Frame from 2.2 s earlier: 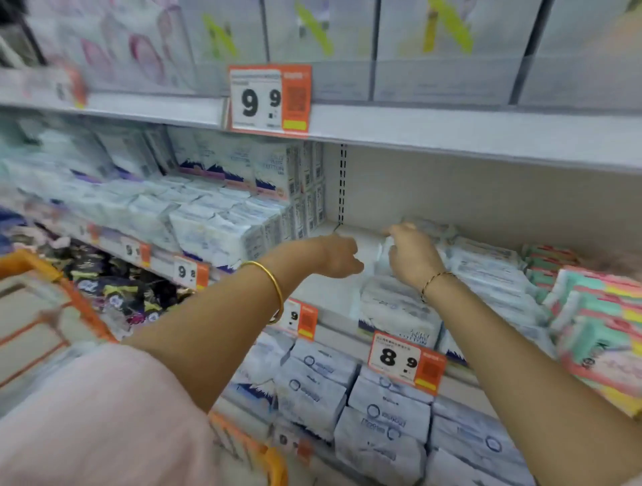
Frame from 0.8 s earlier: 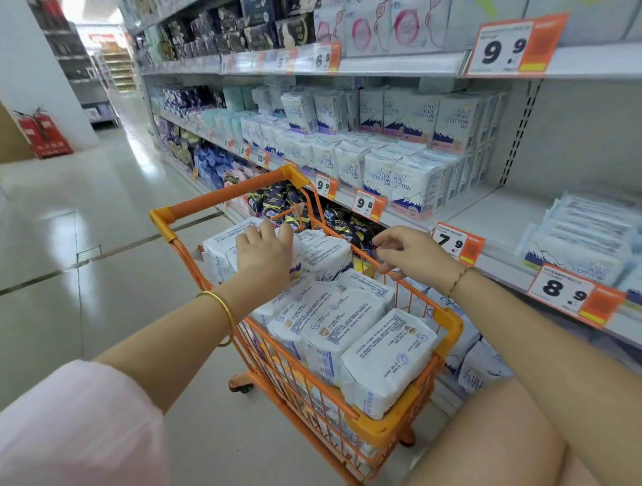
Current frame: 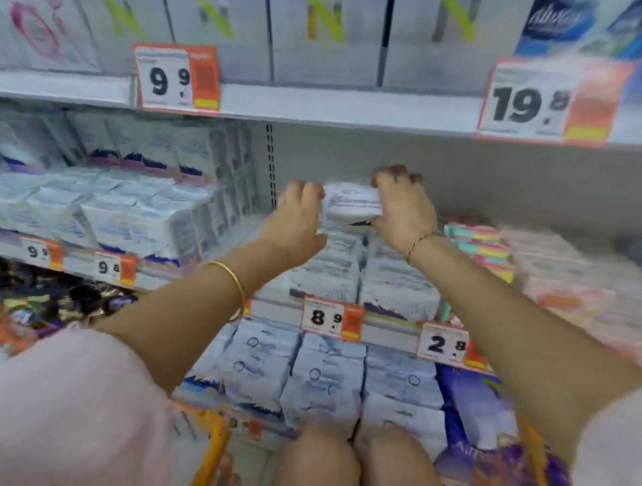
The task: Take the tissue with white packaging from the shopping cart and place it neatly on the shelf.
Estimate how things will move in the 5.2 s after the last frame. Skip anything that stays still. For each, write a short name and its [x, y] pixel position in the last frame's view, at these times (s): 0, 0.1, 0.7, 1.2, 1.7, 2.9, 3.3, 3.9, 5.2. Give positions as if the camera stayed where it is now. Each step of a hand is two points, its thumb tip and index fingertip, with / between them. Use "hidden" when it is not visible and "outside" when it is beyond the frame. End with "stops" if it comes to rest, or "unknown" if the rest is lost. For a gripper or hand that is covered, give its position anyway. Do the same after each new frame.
white tissue pack: [351, 203] [372, 192] [389, 192] [390, 209] hidden hidden hidden hidden hidden
white tissue pack: hidden hidden hidden hidden hidden [77, 299] [333, 211] [350, 188] [347, 192]
left hand: [318, 235]/[317, 197] [338, 232]/[333, 197] [354, 222]/[353, 213] [352, 221]/[351, 211] [175, 265]/[173, 242] [35, 323]/[16, 267] [313, 215]/[309, 185] [318, 216]/[321, 210] unknown
right hand: [374, 219]/[372, 184] [401, 202]/[395, 172] [407, 193]/[404, 172] [401, 207]/[399, 197] [230, 275]/[217, 261] [130, 326]/[150, 259] [332, 224]/[353, 189] [359, 190]/[380, 172] [129, 458]/[99, 426]

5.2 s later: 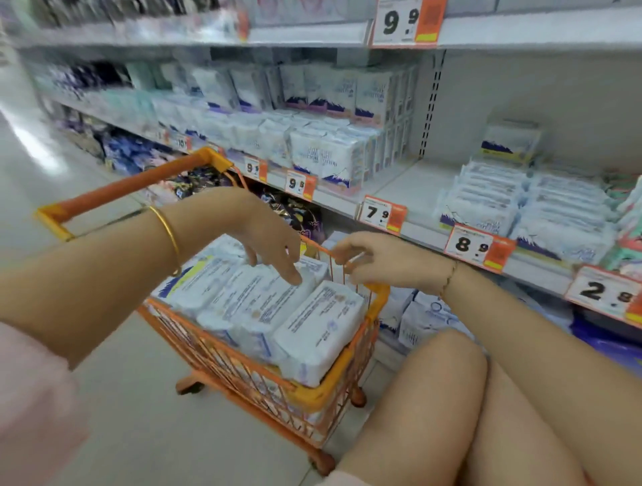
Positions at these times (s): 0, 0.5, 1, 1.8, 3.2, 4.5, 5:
white tissue pack: [319, 329] [318, 317] [415, 220] [583, 136] [581, 148] stops
white tissue pack: [273, 311] [273, 311] [273, 311] [273, 311] [273, 311] [419, 211] [506, 140]
right hand: [345, 270]/[329, 249] [335, 308]/[316, 266] [427, 194]/[430, 191] [609, 142]/[639, 109] [462, 208]/[464, 177] [434, 218]/[446, 175] [520, 137]/[553, 119]

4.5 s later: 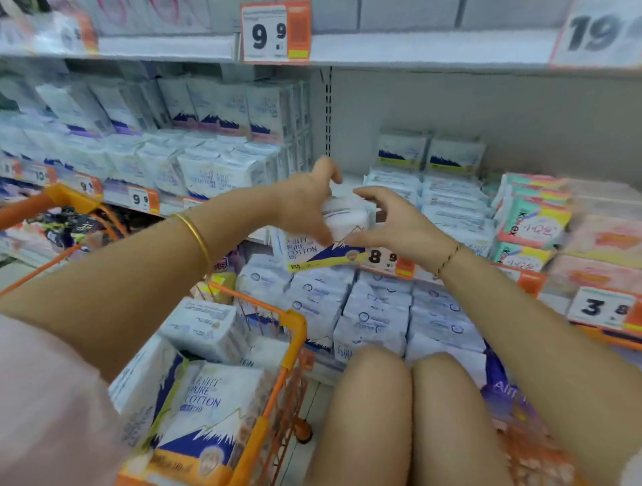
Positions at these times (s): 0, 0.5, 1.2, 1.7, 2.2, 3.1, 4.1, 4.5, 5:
white tissue pack: [326, 233] [399, 150] stops
white tissue pack: [206, 329] [206, 329] [206, 329] [206, 329] [225, 327] [407, 173] [454, 156] [458, 164] [458, 164]
white tissue pack: [145, 391] [145, 391] [145, 391] [145, 391] [145, 391] hidden hidden hidden [120, 415]
left hand: [329, 250]/[334, 186] [366, 163]/[370, 150] [349, 182]/[360, 167] [211, 316]/[189, 319] [210, 350]/[229, 296] [394, 184]/[382, 136] [396, 172]/[415, 141] [321, 225]/[320, 206] [189, 356]/[164, 329]
right hand: [340, 241]/[346, 193] [410, 145]/[434, 128] [398, 179]/[405, 156] [259, 285]/[239, 281] [276, 297]/[259, 285] [411, 182]/[428, 147] [477, 160]/[486, 136] [369, 233]/[350, 207] [229, 326]/[219, 297]

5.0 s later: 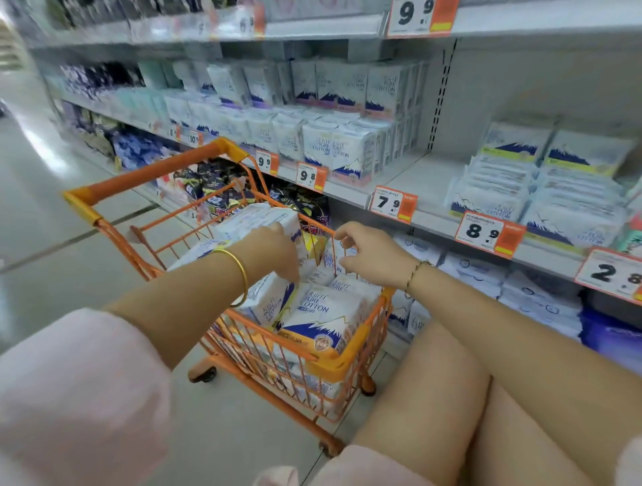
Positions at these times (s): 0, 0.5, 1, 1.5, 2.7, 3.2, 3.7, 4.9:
white tissue pack: [266, 293] [290, 279] [505, 163] [515, 139] [511, 152] stops
white tissue pack: [263, 222] [263, 222] [263, 222] [263, 222] [263, 222] [272, 227] [276, 229] [595, 129]
left hand: [305, 274]/[286, 253] [312, 279]/[312, 235] [499, 172]/[484, 120] [482, 146]/[491, 133] [334, 303]/[344, 281] [282, 234]/[253, 222] [283, 247]/[262, 215] [517, 151]/[539, 124]
right hand: [342, 253]/[335, 232] [344, 258]/[343, 229] [497, 178]/[520, 148] [517, 145]/[551, 130] [383, 247]/[381, 231] [331, 252]/[326, 240] [339, 252]/[332, 239] [588, 148]/[617, 110]

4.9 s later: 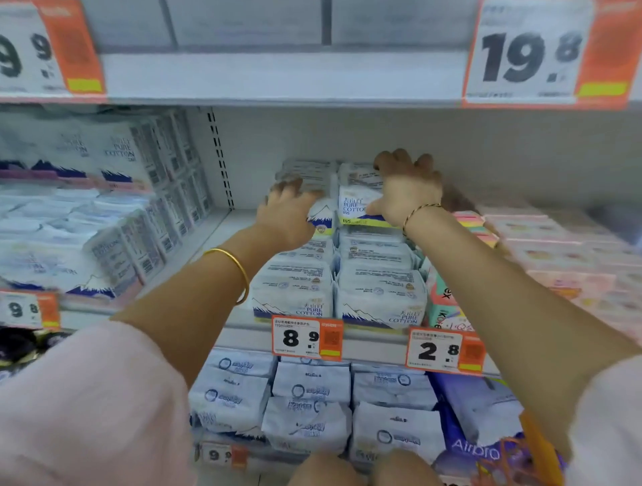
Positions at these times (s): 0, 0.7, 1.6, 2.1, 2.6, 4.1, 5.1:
white tissue pack: [369, 195] [367, 210] [373, 224] [377, 232] stops
white tissue pack: hidden hidden outside outside [308, 222] [292, 227] [292, 227]
white tissue pack: hidden hidden outside hidden hidden outside [107, 410]
left hand: [307, 221]/[320, 185] [279, 232]/[300, 188] outside outside/[43, 378] [270, 252]/[251, 215] outside [80, 413]/[69, 328]
right hand: [371, 209]/[382, 166] [369, 216]/[364, 185] outside outside/[81, 421] [322, 229]/[353, 202] outside [141, 428]/[176, 302]

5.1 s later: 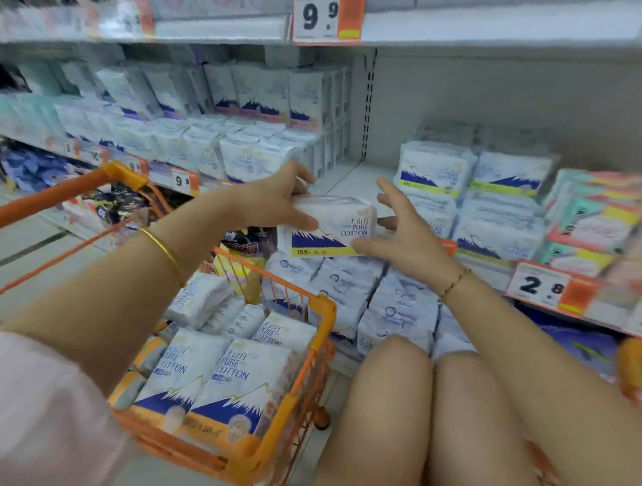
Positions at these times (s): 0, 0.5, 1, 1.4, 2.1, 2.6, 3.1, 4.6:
white tissue pack: [326, 226] [511, 172] [511, 179] [512, 179] [512, 179] [512, 179] [512, 179] hidden
white tissue pack: hidden hidden hidden hidden [114, 337] [171, 279] [462, 200] [448, 196]
left hand: [314, 223]/[309, 181] [465, 177]/[467, 136] [434, 180]/[466, 143] [378, 190]/[387, 164] [139, 295]/[105, 270] [187, 291]/[166, 222] [456, 238]/[448, 159] [213, 290]/[179, 270]
right hand: [345, 238]/[370, 178] [518, 183]/[545, 141] [521, 185]/[539, 156] [425, 207]/[422, 186] [239, 305]/[230, 293] [249, 277]/[247, 257] [454, 207]/[486, 172] [266, 286]/[251, 268]

